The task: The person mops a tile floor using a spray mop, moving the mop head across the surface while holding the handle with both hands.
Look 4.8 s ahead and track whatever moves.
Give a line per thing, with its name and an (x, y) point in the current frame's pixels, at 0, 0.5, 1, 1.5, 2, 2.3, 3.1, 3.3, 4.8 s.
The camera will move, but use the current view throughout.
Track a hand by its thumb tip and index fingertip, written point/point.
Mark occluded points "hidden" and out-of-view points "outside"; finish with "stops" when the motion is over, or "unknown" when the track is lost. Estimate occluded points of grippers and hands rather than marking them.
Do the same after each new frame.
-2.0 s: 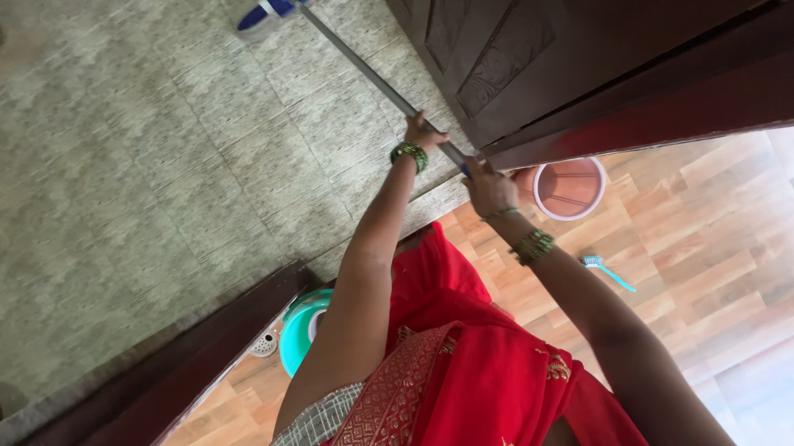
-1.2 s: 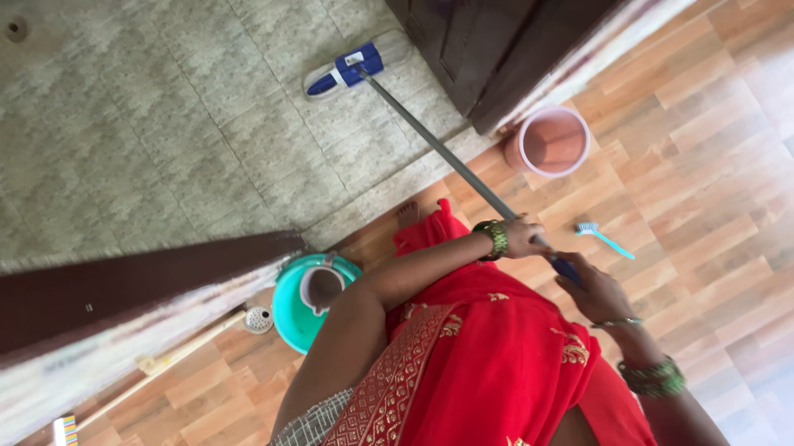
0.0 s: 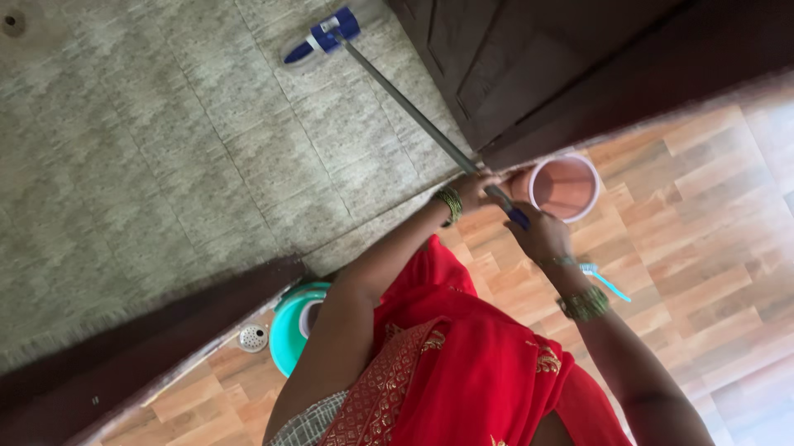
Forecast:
blue flat mop with gray handle: (416, 115) (378, 77) (420, 171) (445, 228) (426, 205) (392, 150) (336, 92) (355, 144) (294, 97)
left hand: (505, 207)/(501, 180) (452, 176)/(448, 150) (521, 269)/(500, 253) (554, 306)/(571, 294) (524, 286)/(538, 275) (471, 216)/(472, 216) (406, 174)/(408, 166) (443, 208)/(442, 206) (375, 165)/(371, 159)
right hand: (506, 224)/(516, 206) (452, 203)/(452, 171) (525, 307)/(524, 272) (594, 384)/(601, 346) (560, 347)/(569, 314) (491, 274)/(494, 243) (417, 221)/(406, 184) (459, 265)/(438, 227) (386, 201)/(371, 175)

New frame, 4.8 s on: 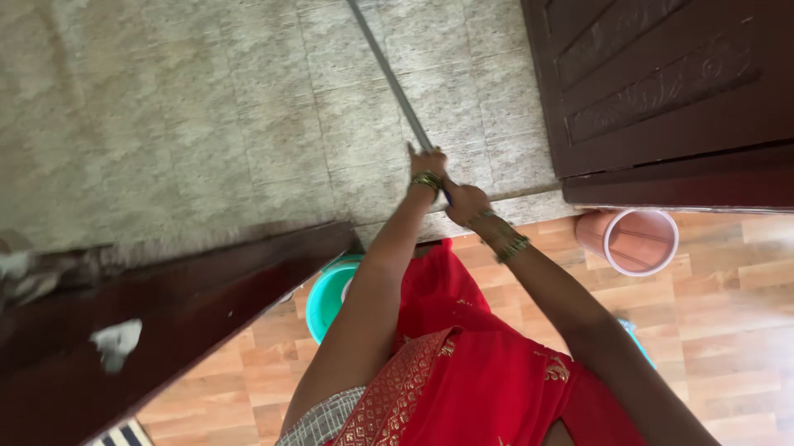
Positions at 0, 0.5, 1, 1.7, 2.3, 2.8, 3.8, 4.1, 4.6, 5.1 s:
blue flat mop with gray handle: (390, 77) (395, 126) (441, 239) (430, 210) (322, 95) (365, 168) (370, 193) (308, 120) (338, 133) (430, 228)
left hand: (442, 166)/(439, 159) (450, 217)/(451, 215) (543, 312)/(539, 313) (529, 280)/(529, 279) (390, 161)/(390, 151) (460, 232)/(462, 231) (480, 235)/(481, 225) (398, 156)/(397, 133) (446, 181)/(438, 161) (568, 362)/(548, 322)
right hand: (450, 207)/(443, 177) (463, 264)/(454, 235) (589, 391)/(553, 336) (560, 347)/(560, 310) (407, 191)/(398, 160) (490, 283)/(465, 247) (507, 287)/(500, 262) (418, 181)/(405, 163) (460, 206)/(453, 186) (582, 383)/(585, 353)

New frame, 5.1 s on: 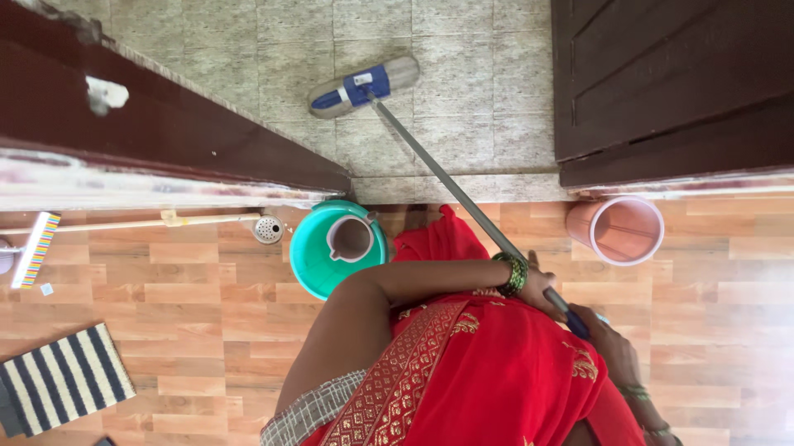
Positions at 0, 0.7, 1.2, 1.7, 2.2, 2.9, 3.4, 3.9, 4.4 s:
blue flat mop with gray handle: (445, 180) (418, 109) (393, 42) (455, 143) (496, 218) (480, 105) (464, 56) (499, 177) (525, 217)
left hand: (558, 318)/(543, 288) (517, 212)/(502, 178) (468, 113)/(444, 99) (561, 247)/(563, 251) (633, 357)/(633, 357) (555, 194)/(543, 201) (534, 147)/(522, 151) (592, 299)/(593, 309) (619, 360)/(614, 368)
right hand: (568, 334)/(576, 308) (505, 214)/(514, 200) (468, 123)/(475, 110) (543, 273)/(556, 256) (598, 403)/(612, 374) (548, 222)/(562, 215) (514, 178)/(528, 165) (570, 323)/(585, 308) (609, 395)/(625, 372)

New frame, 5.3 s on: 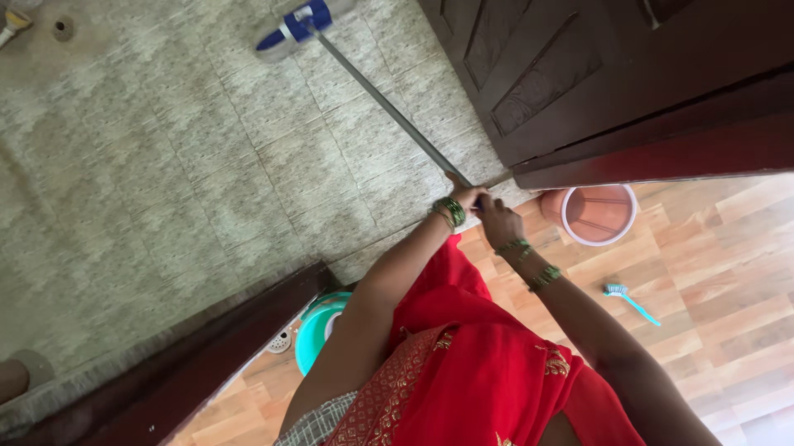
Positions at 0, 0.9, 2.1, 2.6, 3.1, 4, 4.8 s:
blue flat mop with gray handle: (387, 107) (449, 177) (437, 109) (403, 60) (469, 168) (483, 182) (397, 79)
left hand: (500, 178)/(500, 183) (568, 265)/(570, 272) (546, 194)/(546, 197) (466, 120)/(489, 142) (579, 256)/(566, 253) (608, 263)/(605, 267) (463, 164)/(454, 155)
right hand: (475, 212)/(487, 200) (554, 305)/(563, 281) (522, 221)/(536, 206) (489, 168)/(501, 149) (573, 299)/(583, 280) (606, 309)/(621, 288) (473, 199)/(469, 166)

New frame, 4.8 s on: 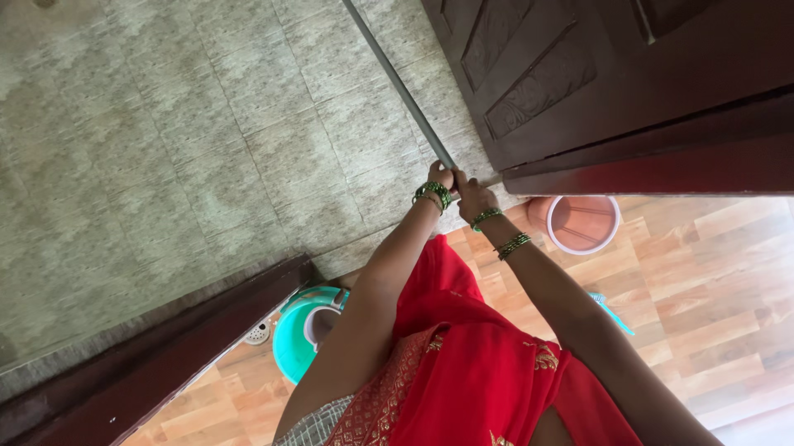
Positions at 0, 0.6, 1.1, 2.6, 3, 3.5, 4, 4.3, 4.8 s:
blue flat mop with gray handle: (391, 73) (431, 162) (476, 240) (351, 120) (399, 215) (412, 242) (342, 154) (281, 82) (283, 135)
left hand: (453, 166)/(445, 156) (530, 250)/(529, 256) (607, 308)/(611, 317) (444, 201)/(445, 202) (527, 262)/(527, 264) (559, 275)/(558, 278) (472, 203)/(472, 206) (380, 123)/(389, 130) (355, 179)/(361, 179)
right hand: (462, 204)/(460, 170) (533, 307)/(531, 281) (621, 416)/(629, 381) (451, 242)/(442, 218) (544, 333)/(530, 306) (577, 383)/(549, 334) (475, 263)/(463, 237) (400, 173)/(376, 131) (375, 219)/(357, 191)

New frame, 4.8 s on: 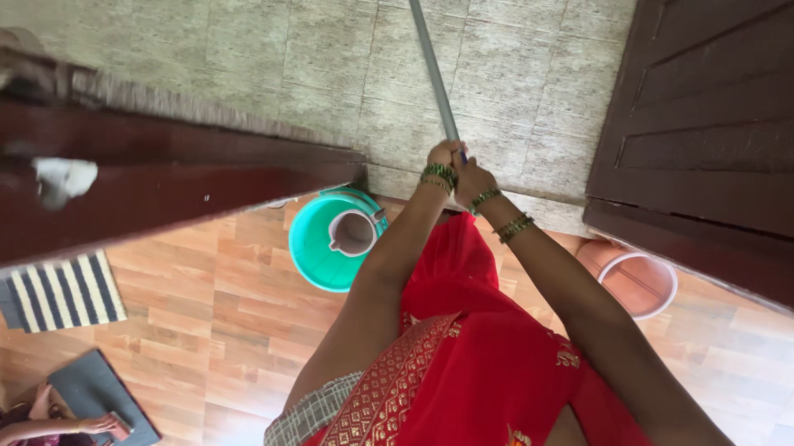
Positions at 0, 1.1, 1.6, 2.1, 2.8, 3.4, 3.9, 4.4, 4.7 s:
blue flat mop with gray handle: (429, 53) (489, 295) (459, 199) (432, 72) (442, 148) (537, 317) (527, 286) (527, 150) (508, 79)
left hand: (458, 136)/(463, 140) (622, 431)/outside (566, 306)/(562, 308) (516, 159)/(514, 162) (524, 256)/(521, 261) outside outside (579, 277)/(572, 279) (542, 197)/(536, 198)
right hand: (457, 182)/(458, 147) outside (568, 377)/(561, 339) (513, 200)/(506, 173) (517, 304)/(515, 279) outside outside (563, 319)/(565, 294) (528, 230)/(528, 206)

